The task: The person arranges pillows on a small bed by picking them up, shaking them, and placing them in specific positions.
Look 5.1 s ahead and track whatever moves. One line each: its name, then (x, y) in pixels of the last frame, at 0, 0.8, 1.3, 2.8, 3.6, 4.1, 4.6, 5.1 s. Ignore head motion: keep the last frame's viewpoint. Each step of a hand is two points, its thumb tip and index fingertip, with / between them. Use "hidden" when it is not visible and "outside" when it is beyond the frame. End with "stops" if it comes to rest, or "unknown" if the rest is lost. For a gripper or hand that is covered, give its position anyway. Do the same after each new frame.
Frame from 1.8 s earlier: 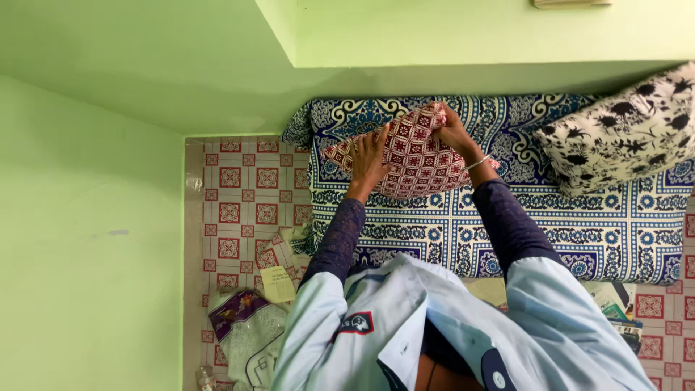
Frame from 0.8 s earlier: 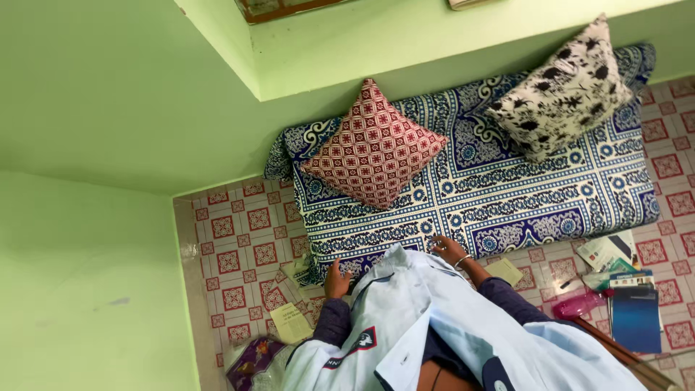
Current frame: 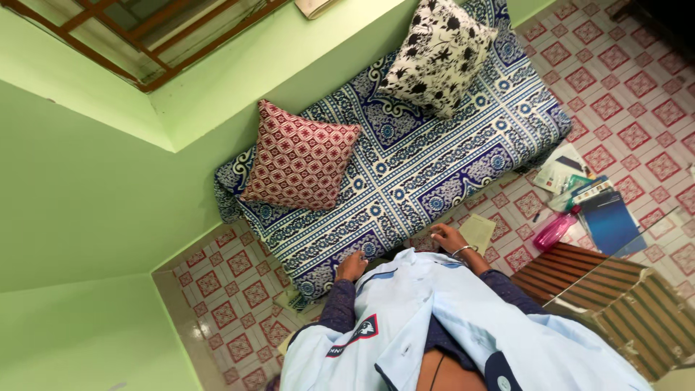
black and white floral pillow: (438, 54) (438, 54) (438, 54) (438, 54) (465, 81) (515, 84) (494, 66) (529, 63)
left hand: (371, 257)/(366, 248) (459, 220)/(453, 213) (477, 180)/(467, 174) (475, 85)/(460, 73) (498, 73)/(484, 65) (515, 76)/(486, 66) (483, 66)/(443, 72) (509, 50)/(499, 58)
right hand: (427, 233)/(428, 225) (525, 193)/(521, 188) (529, 134)/(522, 131) (486, 49)/(481, 37) (485, 52)/(483, 32) (556, 49)/(557, 34) (582, 25)/outside outside

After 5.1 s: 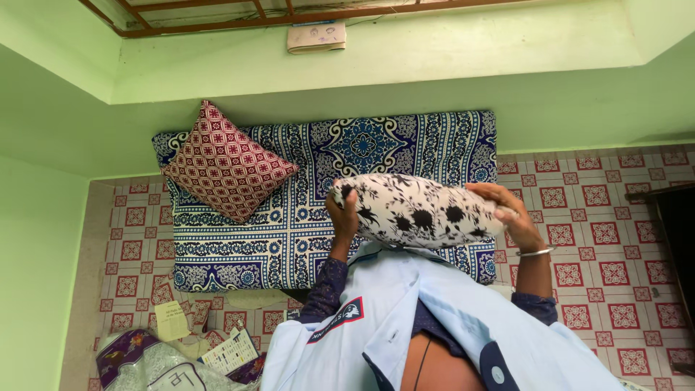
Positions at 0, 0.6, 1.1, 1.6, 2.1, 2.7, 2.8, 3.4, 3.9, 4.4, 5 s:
black and white floral pillow: (418, 210) (401, 230) (408, 235) (416, 235) (422, 233) (408, 231) (406, 232) (409, 232) (408, 232) (402, 230) (407, 224)
left hand: (355, 192)/(354, 191) (381, 223)/(377, 214) (416, 241)/(427, 228) (406, 233)/(417, 227) (399, 226)/(412, 222) (389, 219)/(401, 217) (389, 219)/(401, 216) (390, 219)/(398, 213) (389, 219)/(400, 214) (399, 225)/(409, 212) (351, 199)/(341, 203)
right hand: (488, 213)/(474, 184) (452, 222)/(452, 218) (422, 208)/(402, 199) (424, 196)/(411, 183) (450, 209)/(438, 204) (443, 210)/(444, 211) (443, 209)/(445, 212) (438, 207)/(445, 217) (436, 204)/(448, 217) (401, 244)/(401, 208) (410, 241)/(413, 225)

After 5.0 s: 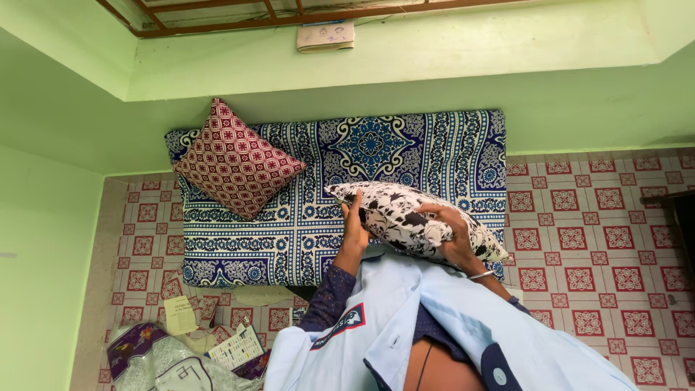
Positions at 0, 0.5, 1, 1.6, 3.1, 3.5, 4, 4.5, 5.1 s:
black and white floral pillow: (413, 222) (413, 177) (409, 161) (403, 161) (419, 185) (425, 192) (388, 219) (402, 221) (407, 214)
left hand: (358, 195)/(348, 199) (341, 175)/(341, 173) (367, 180)/(358, 162) (341, 174)/(332, 161) (348, 205)/(337, 192) (342, 200)/(343, 189) (413, 205)/(413, 186) (343, 196)/(343, 186) (331, 195)/(325, 184)
right hand: (415, 237)/(419, 221) (413, 262)/(392, 247) (420, 201)/(430, 167) (373, 206)/(377, 172) (499, 160)/(491, 172) (509, 155)/(517, 137) (418, 207)/(423, 194) (444, 217)/(446, 203) (473, 205)/(481, 188)

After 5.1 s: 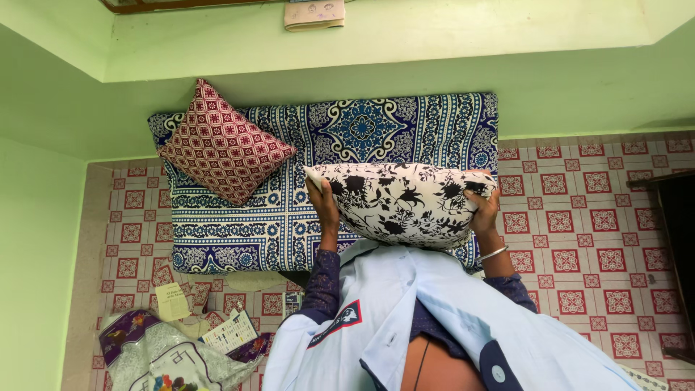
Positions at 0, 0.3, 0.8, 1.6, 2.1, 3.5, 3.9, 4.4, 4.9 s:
black and white floral pillow: (402, 201) (411, 200) (384, 195) (380, 193) (394, 206) (384, 212) (396, 212) (394, 204) (391, 143)
left hand: (323, 182)/(317, 170) (359, 185)/(358, 181) (317, 189)/(326, 188) (292, 190)/(275, 191) (399, 182)/(390, 173) (407, 217)/(400, 203) (405, 208)/(398, 200) (395, 184)/(390, 180) (403, 116)/(401, 112)
right hand: (469, 192)/(478, 175) (446, 179)/(467, 157) (469, 155)/(469, 145) (417, 194)/(450, 156) (400, 209)/(410, 175) (418, 187)/(406, 187) (467, 197)/(467, 197) (420, 224)/(424, 180) (412, 152)/(420, 133)

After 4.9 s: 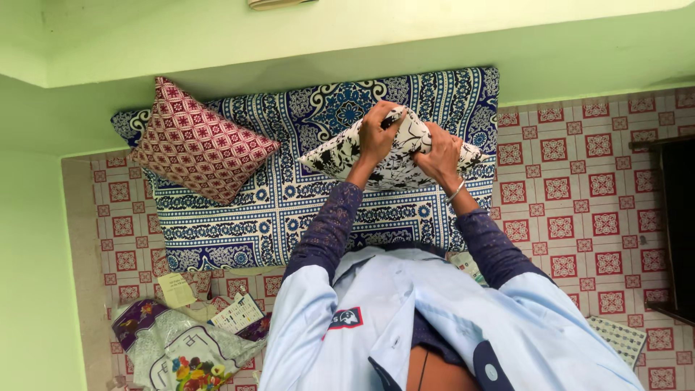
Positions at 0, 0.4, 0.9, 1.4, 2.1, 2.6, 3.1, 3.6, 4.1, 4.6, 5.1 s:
black and white floral pillow: (391, 151) (383, 107) (383, 98) (396, 131) stops
left hand: (403, 116)/(401, 110) (360, 143)/(366, 105) (365, 152)/(363, 135) (372, 207)/(370, 183) (379, 294)/(380, 283) (362, 314)/(362, 303) (259, 324)/(255, 315) (263, 350)/(254, 335) (266, 346)/(256, 330) (313, 362)/(297, 361) outside
right hand: (414, 152)/(423, 128) (411, 131)/(426, 94) (390, 153)/(399, 130) (414, 187)/(420, 161) (405, 258)/(401, 246) (360, 316)/(354, 305) (249, 328)/(245, 323) (249, 357)/(246, 350) (252, 353)/(244, 352) (299, 379)/(298, 381) outside

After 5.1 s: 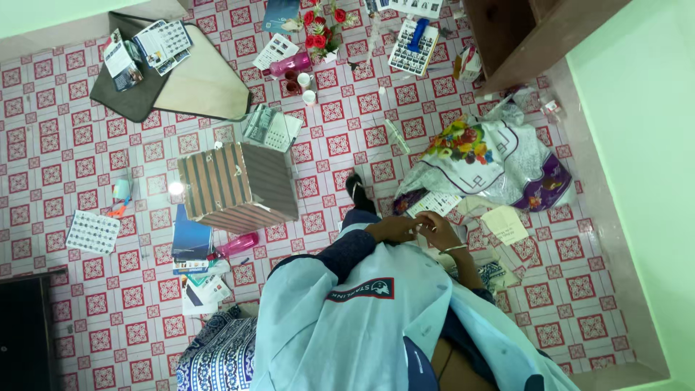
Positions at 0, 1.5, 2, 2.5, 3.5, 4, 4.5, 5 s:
left hand: (417, 240)/(431, 222) (430, 85)/(420, 82) (436, 41)/(425, 40) (421, 27)/(408, 33) (437, 89)/(424, 97) (453, 137)/(446, 147) (417, 182)/(412, 196) (407, 214)/(405, 223)
right hand: (419, 226)/(418, 215) (408, 68)/(416, 75) (410, 30)/(420, 34) (394, 26)/(400, 30) (416, 101)/(419, 98) (446, 157)/(446, 152) (415, 209)/(413, 202) (406, 238)/(403, 230)

